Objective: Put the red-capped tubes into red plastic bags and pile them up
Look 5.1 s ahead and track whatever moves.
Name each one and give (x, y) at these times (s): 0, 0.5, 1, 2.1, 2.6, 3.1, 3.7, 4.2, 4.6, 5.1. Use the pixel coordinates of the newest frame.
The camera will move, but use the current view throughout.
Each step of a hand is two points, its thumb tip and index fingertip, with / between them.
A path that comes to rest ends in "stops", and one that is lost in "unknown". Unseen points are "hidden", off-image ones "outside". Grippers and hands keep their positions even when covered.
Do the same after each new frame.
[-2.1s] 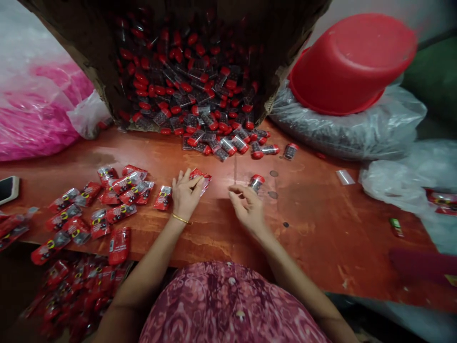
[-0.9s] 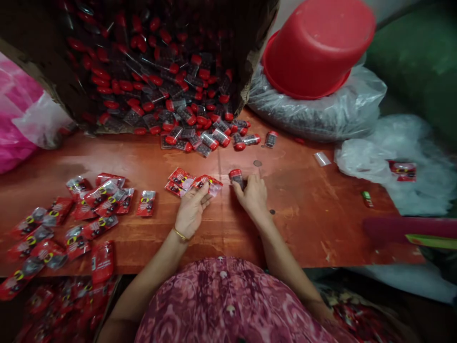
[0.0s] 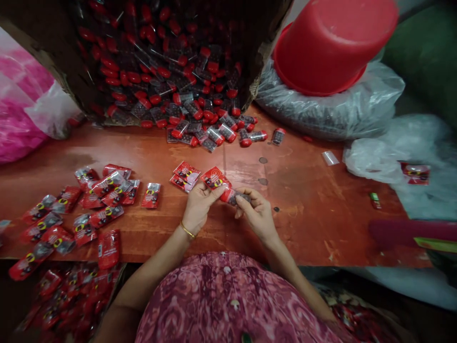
red printed plastic bag: (216, 181) (216, 177) (207, 175) (209, 175) (211, 174) (207, 177) (211, 178) (210, 181) (199, 174) (212, 178)
red-capped clear tube: (234, 197) (236, 189) (227, 189) (228, 192) (227, 191) (225, 193) (227, 190) (228, 194) (237, 190) (239, 188)
left hand: (228, 187)/(221, 182) (230, 185)/(227, 185) (219, 176)/(222, 181) (226, 185)/(225, 187) (226, 185)/(232, 188) (224, 181)/(223, 182) (214, 171)/(214, 179) (216, 176)/(214, 187) (203, 165)/(204, 179) (215, 171)/(217, 181)
right hand: (237, 196)/(236, 193) (233, 190)/(234, 187) (224, 191)/(226, 187) (221, 194)/(225, 190) (223, 195)/(220, 203) (221, 198)/(221, 202) (227, 194)/(227, 203) (230, 202)/(229, 204) (238, 200)/(237, 204) (240, 193)/(244, 183)

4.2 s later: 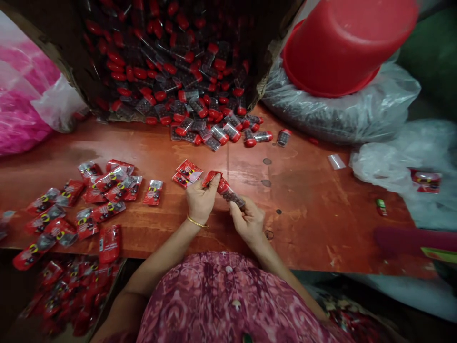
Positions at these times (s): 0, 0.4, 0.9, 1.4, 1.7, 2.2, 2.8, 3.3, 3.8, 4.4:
red printed plastic bag: (213, 180) (202, 173) (215, 178) (225, 193) (206, 182) (213, 185) (211, 180) (219, 175) (215, 175) (211, 180)
red-capped clear tube: (231, 194) (240, 191) (242, 188) (241, 184) (242, 185) (240, 200) (232, 199) (234, 195) (231, 191) (224, 188)
left hand: (219, 176)/(217, 187) (207, 164)/(207, 178) (218, 171)/(220, 181) (226, 189)/(228, 194) (210, 177)/(208, 183) (217, 178)/(214, 185) (223, 184)/(218, 183) (232, 188)/(231, 188) (224, 183)/(229, 187) (223, 185)/(223, 185)
right hand: (232, 202)/(231, 204) (241, 200)/(239, 204) (242, 194)/(247, 183) (237, 198)/(229, 189) (241, 191)/(247, 180) (240, 208)/(244, 193) (230, 208)/(234, 192) (228, 203)/(233, 191) (225, 197)/(231, 185) (219, 193)/(220, 183)

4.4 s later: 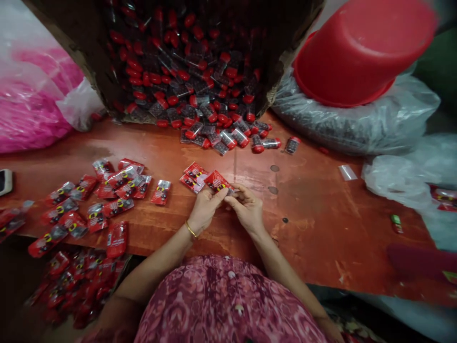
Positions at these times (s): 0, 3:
left hand: (231, 188)/(230, 189) (175, 84)/(171, 91)
right hand: (226, 196)/(227, 186) (207, 86)/(219, 68)

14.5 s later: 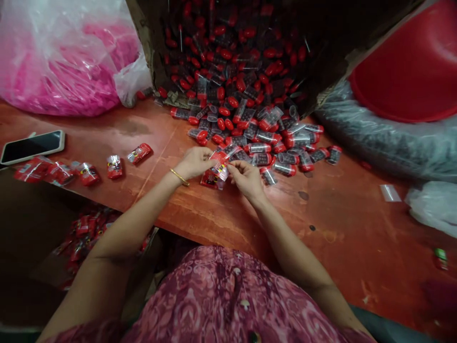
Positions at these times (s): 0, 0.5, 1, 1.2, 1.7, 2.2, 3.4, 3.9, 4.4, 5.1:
red printed plastic bag: (223, 160) (212, 175) (207, 168) (211, 170) (210, 171) (211, 180) (247, 175) (240, 177) (243, 180) (270, 180)
red-capped clear tube: (268, 176) (268, 176) (268, 176) (268, 176) (268, 176) (268, 176) (268, 176) (268, 175) (277, 192) (265, 203)
left hand: (219, 164)/(215, 166) (211, 176)/(200, 170) (205, 166)/(196, 159) (214, 167)/(207, 165) (210, 166)/(205, 164) (213, 169)/(208, 169) (251, 183)/(243, 186) (246, 173)/(236, 182) (251, 175)/(244, 180) (277, 174)/(275, 177)
right hand: (227, 166)/(227, 170) (223, 175)/(223, 175) (210, 181)/(213, 184) (213, 183)/(216, 187) (217, 182)/(218, 186) (219, 180)/(219, 184) (254, 179)/(247, 188) (265, 179)/(271, 173) (278, 198)/(276, 190) (265, 197)/(262, 198)

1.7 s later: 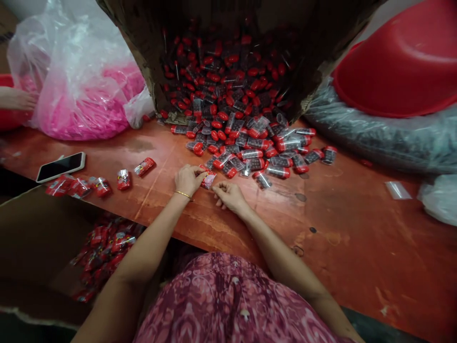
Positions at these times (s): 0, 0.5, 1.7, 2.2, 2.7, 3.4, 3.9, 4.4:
red printed plastic bag: (207, 178) (208, 186) (236, 179) (229, 181) (233, 183) (251, 181) (244, 182) (275, 178)
red-capped clear tube: (262, 179) (262, 179) (262, 179) (262, 180) (268, 194) (256, 204) (308, 198) (258, 204)
left hand: (207, 174)/(203, 172) (210, 177)/(206, 177) (238, 185)/(235, 190) (233, 177)/(228, 187) (238, 179)/(235, 184) (254, 175)/(258, 179) (246, 176)/(252, 176) (282, 174)/(278, 178)
right hand: (213, 188)/(214, 191) (215, 186)/(215, 190) (244, 183)/(239, 191) (260, 183)/(266, 177) (268, 199)/(267, 192) (256, 199)/(253, 200) (301, 194)/(298, 198) (258, 193)/(259, 207)

